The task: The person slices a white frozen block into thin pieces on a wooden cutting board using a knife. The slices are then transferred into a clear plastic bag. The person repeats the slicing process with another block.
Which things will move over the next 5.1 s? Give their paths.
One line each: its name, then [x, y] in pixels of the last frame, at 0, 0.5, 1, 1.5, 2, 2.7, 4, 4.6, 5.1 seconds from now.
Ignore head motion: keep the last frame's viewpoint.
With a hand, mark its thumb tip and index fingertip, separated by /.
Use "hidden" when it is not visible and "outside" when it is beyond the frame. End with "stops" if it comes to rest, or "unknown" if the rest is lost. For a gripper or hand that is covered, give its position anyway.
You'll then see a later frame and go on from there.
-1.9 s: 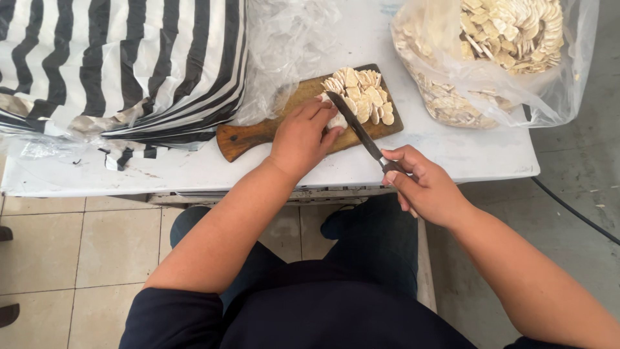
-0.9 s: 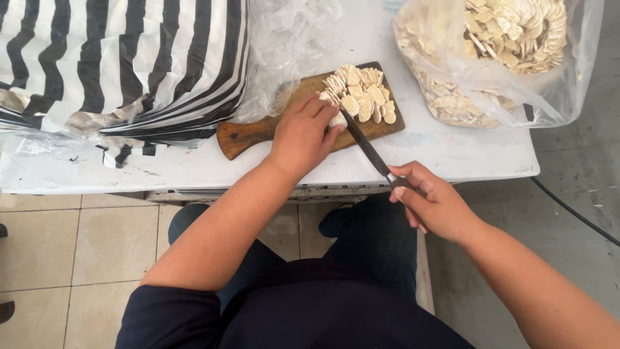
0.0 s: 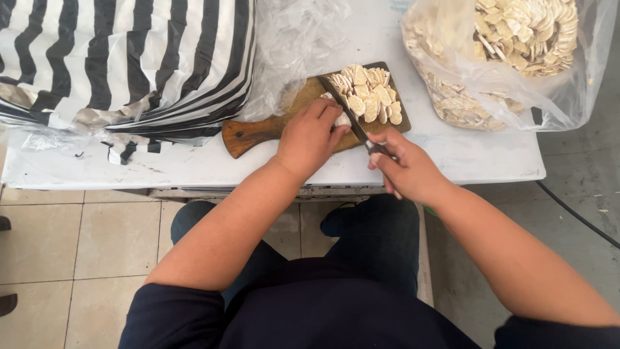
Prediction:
knife with wooden handle: [361, 136] [396, 175] [383, 160] [360, 137] [399, 171] [356, 136] [355, 138] [391, 164] [371, 152]
right hand: [373, 159]/[367, 137] [416, 202]/[404, 182] [400, 184]/[389, 163] [374, 161]/[367, 140] [421, 202]/[409, 181] [373, 159]/[365, 140] [372, 161]/[364, 142] [412, 189]/[401, 169] [386, 176]/[376, 155]

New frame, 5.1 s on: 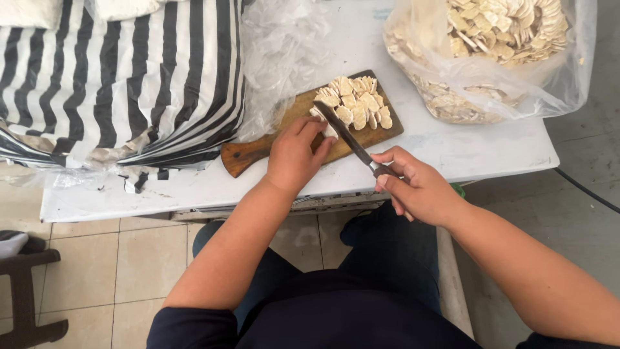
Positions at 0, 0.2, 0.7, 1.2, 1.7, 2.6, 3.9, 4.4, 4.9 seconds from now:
knife with wooden handle: [364, 157] [364, 157] [349, 154] [373, 161] [367, 157] [364, 156] [372, 165] [358, 153] [376, 171]
right hand: [381, 180]/[370, 160] [381, 179]/[370, 161] [368, 178]/[359, 160] [392, 182]/[380, 164] [386, 181]/[375, 162] [384, 179]/[373, 161] [395, 186]/[382, 168] [377, 173]/[366, 155] [396, 192]/[381, 175]

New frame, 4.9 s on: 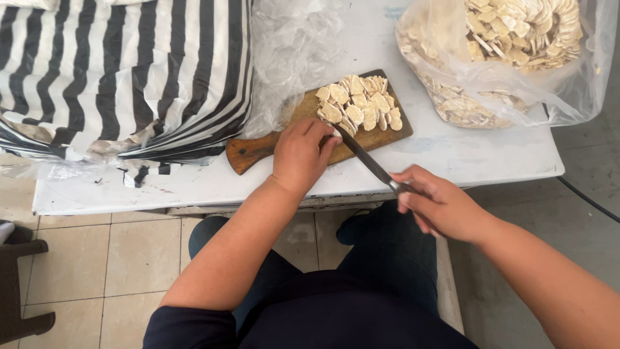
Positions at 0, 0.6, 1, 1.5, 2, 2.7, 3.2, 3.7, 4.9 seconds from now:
knife with wooden handle: [384, 176] [385, 175] [368, 162] [401, 186] [387, 179] [400, 187] [379, 177] [398, 190] [388, 176]
wooden cutting board: [332, 120] [332, 120] [332, 120] [332, 120] [332, 120] [332, 120] [332, 120] [332, 120] [345, 117]
left hand: [336, 140]/[329, 134] [337, 142]/[330, 138] [337, 141]/[331, 138] [336, 141]/[331, 138] [336, 141]/[330, 141] [336, 140]/[330, 140] [335, 141]/[327, 142] [332, 137]/[327, 136] [293, 151]/[294, 104]
right hand: [403, 198]/[389, 181] [408, 197]/[394, 179] [387, 183]/[375, 166] [426, 207]/[409, 190] [408, 201]/[394, 182] [425, 209]/[409, 191] [400, 196]/[386, 179] [423, 210]/[408, 192] [409, 200]/[398, 179]

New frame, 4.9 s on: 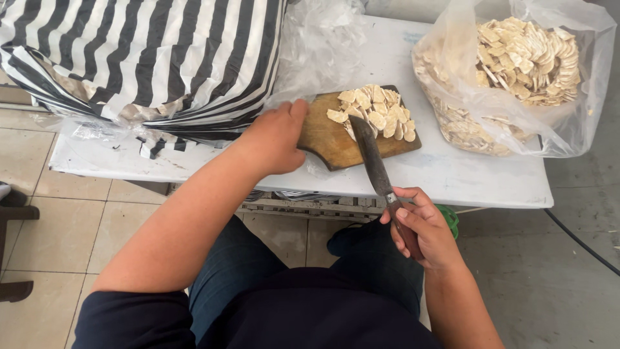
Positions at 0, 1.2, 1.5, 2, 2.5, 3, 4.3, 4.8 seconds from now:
knife with wooden handle: [384, 186] [465, 171] [495, 105] [560, 70] [571, 72] [562, 72] [570, 65] [589, 75]
wooden cutting board: [349, 128] [403, 93] [439, 61] [498, 39] [498, 42] [475, 44] [357, 115] [349, 118]
pile of thin pale slices: [375, 111] [463, 59] [516, 42] [579, 33] [596, 38] [577, 45] hidden hidden
left hand: [298, 152]/[305, 107] [349, 142]/[350, 65] [398, 95]/[415, 23] [459, 67]/[456, 20] [465, 64]/[460, 20] [441, 62]/[453, 3] [321, 142]/[325, 102] [420, 110]/[403, 90]
right hand: [401, 210]/[393, 190] [494, 215]/[480, 180] [532, 136]/[510, 113] [586, 97]/[573, 79] [600, 95]/[586, 78] [589, 94]/[578, 78] [594, 92]/[582, 75] [595, 106]/[591, 88]

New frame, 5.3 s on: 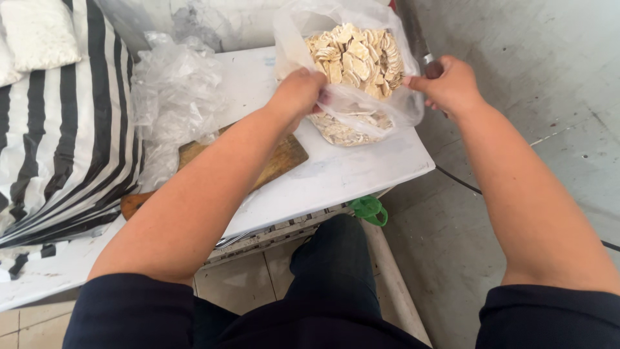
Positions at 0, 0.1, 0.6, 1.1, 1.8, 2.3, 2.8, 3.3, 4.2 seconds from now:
knife with wooden handle: [423, 48] [426, 43] [456, 11] [460, 16] [465, 27] [468, 35] [470, 39] [462, 45] [470, 36]
clear plastic bag of slices: [351, 76] [354, 73] [367, 58] [375, 45] [372, 47] [369, 48] [372, 56] [363, 60] [369, 58]
left hand: [322, 79]/[326, 83] [321, 63]/[324, 68] [342, 23]/outside [374, 40]/[360, 9] [372, 25]/[382, 6] [396, 60]/[396, 41] [338, 41]/[332, 34] [298, 47]/[265, 35] [346, 29]/outside
right hand: [408, 83]/[429, 79] [412, 81]/[426, 73] [435, 57]/[446, 46] [428, 66]/[445, 56] [430, 69]/[446, 62] [432, 76]/[449, 69] [434, 78]/[452, 71] [429, 69]/[439, 75] [433, 71]/[447, 64]

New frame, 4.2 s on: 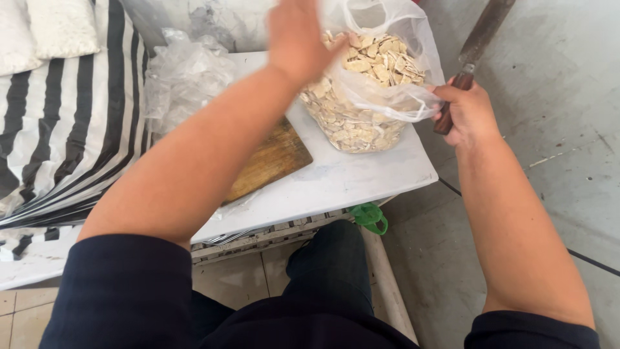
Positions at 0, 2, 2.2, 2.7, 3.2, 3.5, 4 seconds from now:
knife with wooden handle: [472, 56] [282, 146] [282, 143] [266, 175] [255, 186] stops
clear plastic bag of slices: [368, 78] [295, 99] stops
whole white rectangular block: [63, 26] [120, 92] [214, 141] [220, 165] [231, 162] stops
left hand: [347, 42]/[309, 3] [123, 110]/[104, 73] [223, 156]/[211, 121] [229, 195]/[203, 143] [246, 200]/[216, 152] [248, 199]/[217, 151] [237, 189]/[192, 151]
right hand: [434, 89]/[448, 82] [266, 184]/[276, 178] [261, 179]/[273, 176] [274, 202]/[278, 182] [270, 207]/[270, 194] stops

